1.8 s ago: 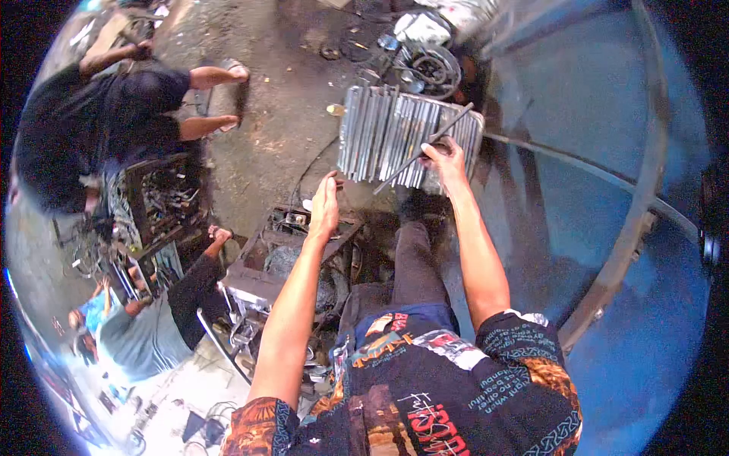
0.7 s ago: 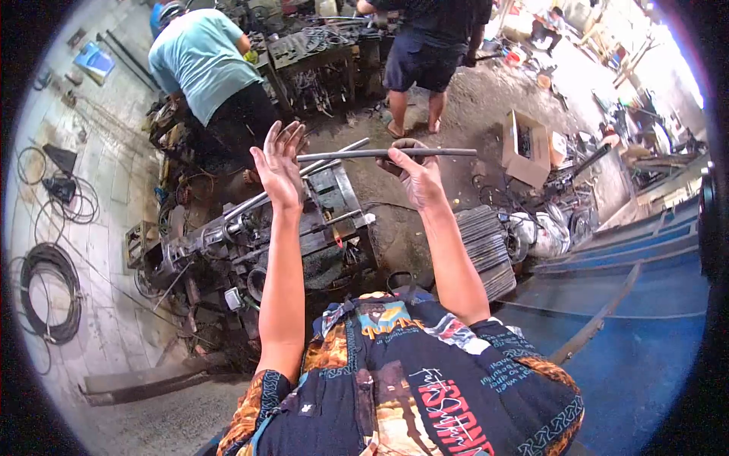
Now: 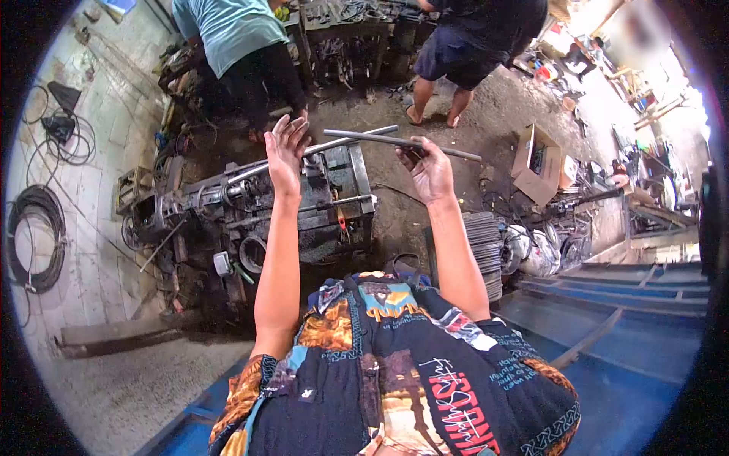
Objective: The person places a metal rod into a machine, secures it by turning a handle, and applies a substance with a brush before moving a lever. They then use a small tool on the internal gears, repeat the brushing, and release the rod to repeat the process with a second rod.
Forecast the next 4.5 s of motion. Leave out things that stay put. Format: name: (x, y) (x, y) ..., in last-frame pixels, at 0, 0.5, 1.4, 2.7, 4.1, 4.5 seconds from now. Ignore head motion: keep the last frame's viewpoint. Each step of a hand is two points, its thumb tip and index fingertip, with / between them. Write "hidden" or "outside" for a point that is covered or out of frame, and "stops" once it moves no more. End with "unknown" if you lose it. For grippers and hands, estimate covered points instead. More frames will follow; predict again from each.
short dark metal rod: (403, 142) (404, 125) (391, 102) (392, 183) (392, 168) (386, 167)
long shiny metal pipe handle: (312, 149) (312, 149) (312, 149) (314, 154) (335, 156) (334, 159)
left hand: (264, 132)/(289, 115) (337, 125)/(336, 119) (325, 104)/(323, 100) (290, 165)/(279, 165) (312, 156)/(300, 159) (312, 159)/(303, 143)
right hand: (425, 140)/(416, 140) (427, 122)/(419, 122) (411, 100)/(403, 102) (389, 185)/(390, 181) (384, 170)/(383, 170) (378, 168)/(375, 166)

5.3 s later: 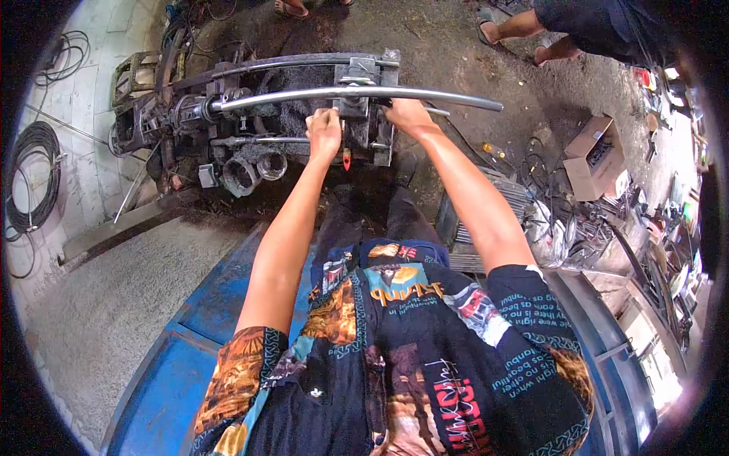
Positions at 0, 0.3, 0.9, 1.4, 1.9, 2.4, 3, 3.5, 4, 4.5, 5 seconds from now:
short dark metal rod: (393, 107) (375, 108) (372, 101) (357, 99) (350, 97) (350, 97) (355, 98) (355, 98) (359, 102) stops
long shiny metal pipe handle: (358, 91) (358, 91) (358, 91) (358, 91) (358, 91) (358, 91) (358, 91) (358, 91) (358, 91) (370, 105) (381, 77)
left hand: (333, 111)/(333, 111) (306, 96)/(312, 98) (305, 93)/(309, 96) (291, 96)/(295, 99) (286, 95)/(294, 97) (282, 98)/(290, 97) (288, 99)/(294, 96) (286, 99)/(293, 96) (286, 105)/(288, 104) (241, 137)/(246, 130) (191, 143)/(202, 133)
right hand: (386, 110)/(385, 95) (376, 111)/(375, 96) (426, 110)/(430, 106) (413, 105)/(413, 99) (413, 104)/(414, 100) (412, 102)/(413, 98) (422, 104)/(422, 101) (421, 104)/(422, 102) (385, 143)/(396, 135) (361, 172)/(372, 157) (368, 71)/(407, 79)

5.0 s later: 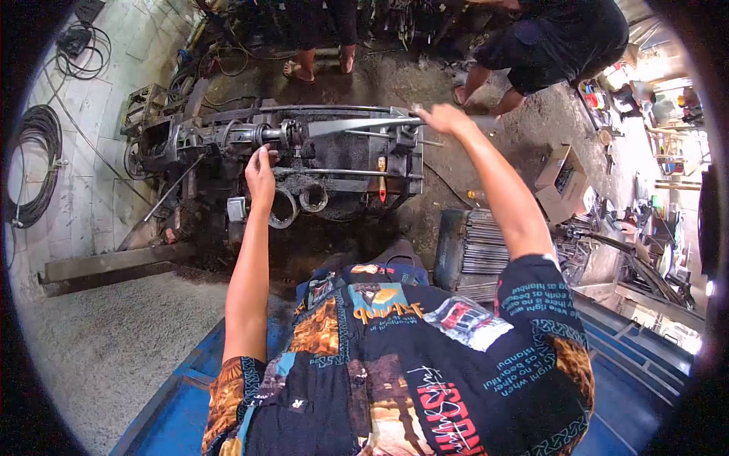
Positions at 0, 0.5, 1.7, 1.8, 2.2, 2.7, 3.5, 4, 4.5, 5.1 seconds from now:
long shiny metal pipe handle: (410, 121) (393, 125) (397, 123) (398, 123) (392, 120) (390, 121) (397, 122) stops
small brush with orange handle: (382, 182) (382, 182) (382, 182) (382, 182) (382, 182) (382, 182) (382, 182) (380, 180) (350, 167) (342, 159)
left hand: (263, 148)/(270, 145) (265, 150)/(273, 148) (344, 120)/(330, 130) (343, 115)/(329, 125) (349, 100)/(331, 109) (357, 102)/(340, 113) (304, 149)/(300, 129) (273, 194)/(269, 175) (285, 182)/(282, 163) (281, 185)/(275, 167)
right hand: (415, 110)/(435, 119) (360, 147)/(366, 148) (494, 116)/(484, 120) (497, 122)/(487, 125) (502, 149)/(491, 147) (498, 141)/(491, 144) (402, 191)/(402, 196) (375, 193)/(386, 191) (350, 180)/(358, 167) (337, 176)/(350, 159)

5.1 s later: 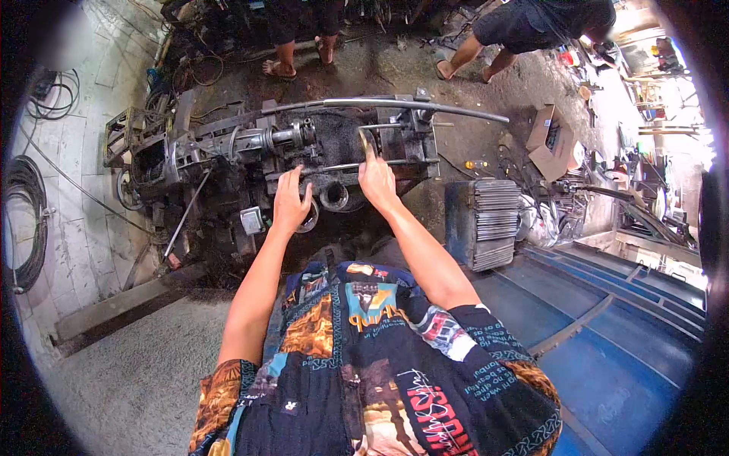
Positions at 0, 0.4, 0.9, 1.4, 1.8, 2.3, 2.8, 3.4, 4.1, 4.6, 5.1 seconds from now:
small brush with orange handle: (368, 148) (366, 156) (361, 140) (412, 180) (403, 174) (398, 166) stops
thin steel pry tool: (187, 213) (187, 213) (187, 213) (187, 213) (187, 213) (187, 213) (187, 213) (196, 210) (205, 207) (196, 224) (172, 220)
left hand: (309, 185)/(300, 167) (307, 185)/(298, 167) (302, 187)/(293, 168) (331, 182)/(325, 163) (330, 188)/(322, 168) (332, 198)/(322, 181) (318, 164)/(304, 142) (191, 128)/(176, 101) (159, 193)/(152, 173) (163, 203)/(151, 187) (161, 210)/(153, 196)
right hand: (364, 166)/(373, 147) (362, 164)/(369, 157) (362, 156)/(369, 145) (409, 195)/(416, 181) (401, 182)/(412, 172) (403, 190)/(406, 185) (359, 155)/(358, 146) (245, 151)/(253, 142) (202, 193)/(212, 196) (183, 192)/(196, 195) (164, 193)/(169, 186)

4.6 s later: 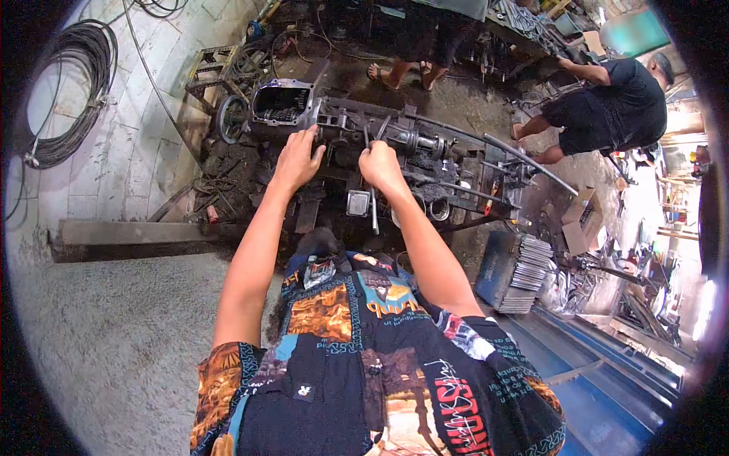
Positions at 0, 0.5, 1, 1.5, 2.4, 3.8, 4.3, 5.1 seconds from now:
thin steel pry tool: (371, 182) (345, 168) (289, 156) (287, 150) (289, 140) (297, 150) (279, 144) (264, 142)
dark greasy rag: hidden hidden (265, 161) (222, 119) (224, 108) (221, 120) (225, 106) (224, 107)
left hand: (321, 148)/(314, 126) (297, 153)/(289, 136) (273, 176)/(265, 156) (219, 123)/(212, 110) (229, 111)/(217, 115) (228, 120)/(215, 118) (224, 106)/(217, 110) (222, 111)/(216, 108)
right hand: (366, 148)/(371, 157) (341, 139)/(342, 134) (284, 138)/(296, 132) (287, 135)/(295, 132) (285, 127)/(292, 129) (291, 131)/(292, 135) (279, 128)/(274, 127) (271, 129)/(267, 125)

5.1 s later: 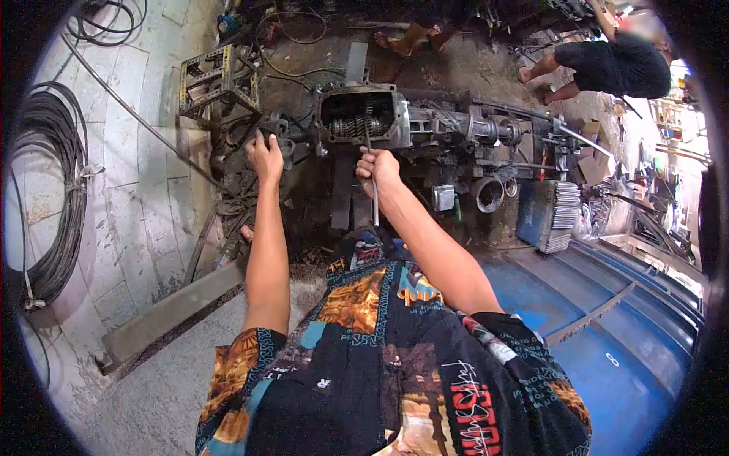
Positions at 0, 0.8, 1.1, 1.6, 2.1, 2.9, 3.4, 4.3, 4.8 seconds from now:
thin steel pry tool: (371, 171) (368, 167) (370, 176) (365, 161) (395, 161) (445, 128) (436, 158) (507, 211) (484, 193)
dark greasy rag: (271, 129) (268, 124) (271, 133) (274, 122) (274, 123) (274, 123) (271, 122) (399, 196) (364, 194)
left hand: (273, 135)/(257, 132) (278, 120)/(256, 129) (266, 131)/(258, 127) (272, 116)/(259, 128) (281, 122)/(259, 132) (279, 122)/(259, 128) (277, 121)/(259, 128) (406, 198)/(381, 194) (368, 192)/(344, 188)
right hand: (371, 153)/(364, 148) (368, 144)/(362, 141) (369, 152)/(363, 148) (365, 142)/(360, 138) (382, 136)/(387, 141) (440, 129)/(444, 127) (437, 161)/(438, 156) (508, 203)/(501, 194) (483, 181)/(476, 174)

